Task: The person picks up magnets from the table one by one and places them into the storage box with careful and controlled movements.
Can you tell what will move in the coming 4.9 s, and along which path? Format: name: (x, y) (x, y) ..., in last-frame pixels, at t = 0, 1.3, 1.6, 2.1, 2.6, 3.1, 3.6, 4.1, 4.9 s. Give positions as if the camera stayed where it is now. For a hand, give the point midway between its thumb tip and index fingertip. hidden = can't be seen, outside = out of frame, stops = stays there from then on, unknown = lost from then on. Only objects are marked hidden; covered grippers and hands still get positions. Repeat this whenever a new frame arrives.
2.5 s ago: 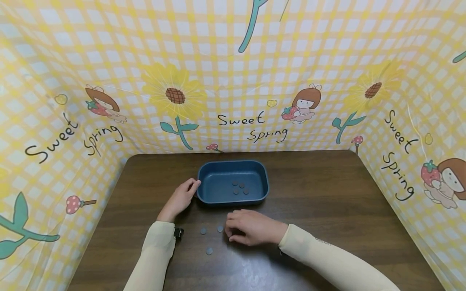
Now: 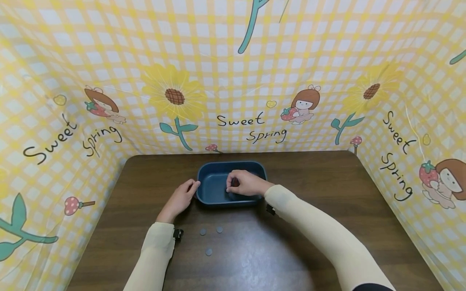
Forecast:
right hand: (221, 189) (220, 190) (220, 190) (220, 188) (221, 191) (221, 197) (219, 207) (216, 220) (212, 231)

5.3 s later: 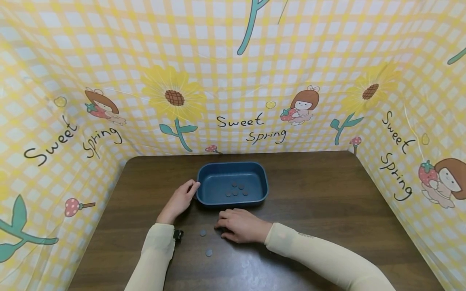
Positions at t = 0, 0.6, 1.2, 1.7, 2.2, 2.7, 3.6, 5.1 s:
small dark round magnet: (219, 232) (219, 232) (219, 232) (220, 232) (224, 234) (226, 236) (228, 237) (228, 203)
right hand: (211, 231) (212, 230) (212, 230) (213, 231) (216, 232) (219, 234) (221, 235) (222, 200)

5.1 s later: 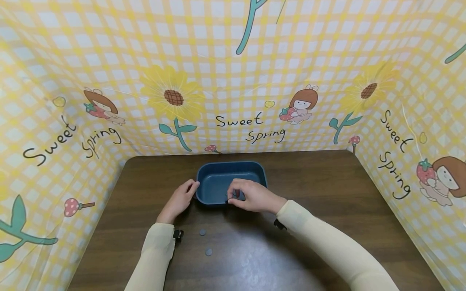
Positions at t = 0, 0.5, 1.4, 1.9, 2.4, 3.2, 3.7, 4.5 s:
small dark round magnet: (227, 202) (226, 195) (225, 188) stops
right hand: (221, 199) (220, 193) (220, 185) (220, 183) (219, 184) (220, 185) (220, 184) (224, 179)

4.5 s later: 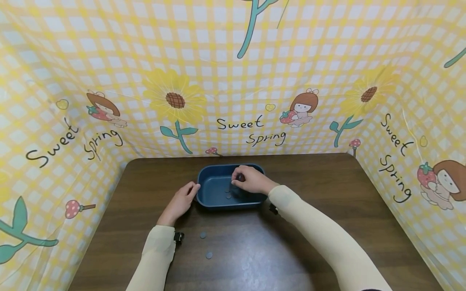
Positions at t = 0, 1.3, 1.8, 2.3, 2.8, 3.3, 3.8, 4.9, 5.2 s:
left hand: (191, 188) (191, 188) (191, 188) (191, 189) (191, 189) (191, 189) (189, 191) (191, 217) (194, 224)
right hand: (225, 181) (257, 178) (260, 180) (258, 184) stops

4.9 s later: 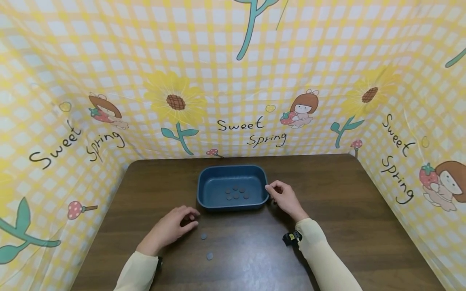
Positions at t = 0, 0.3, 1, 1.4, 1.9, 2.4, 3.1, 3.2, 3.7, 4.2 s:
small dark round magnet: (204, 236) (204, 236) (204, 236) (204, 236) (204, 235) (203, 234) (204, 234) (205, 234) (208, 222) (211, 209)
left hand: (192, 218) (195, 225) (198, 230) (198, 232) (197, 232) (197, 232) (196, 231) (197, 231) (201, 220) (204, 207)

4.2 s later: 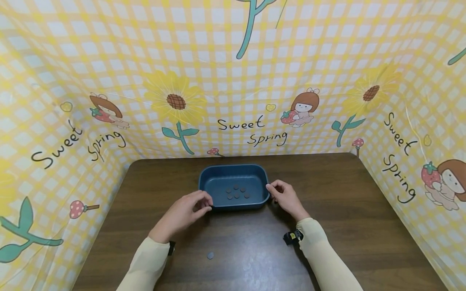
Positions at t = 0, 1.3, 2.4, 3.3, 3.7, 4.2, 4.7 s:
small dark round magnet: (212, 208) (220, 185) (225, 182) stops
left hand: (205, 206) (213, 184) (218, 181) stops

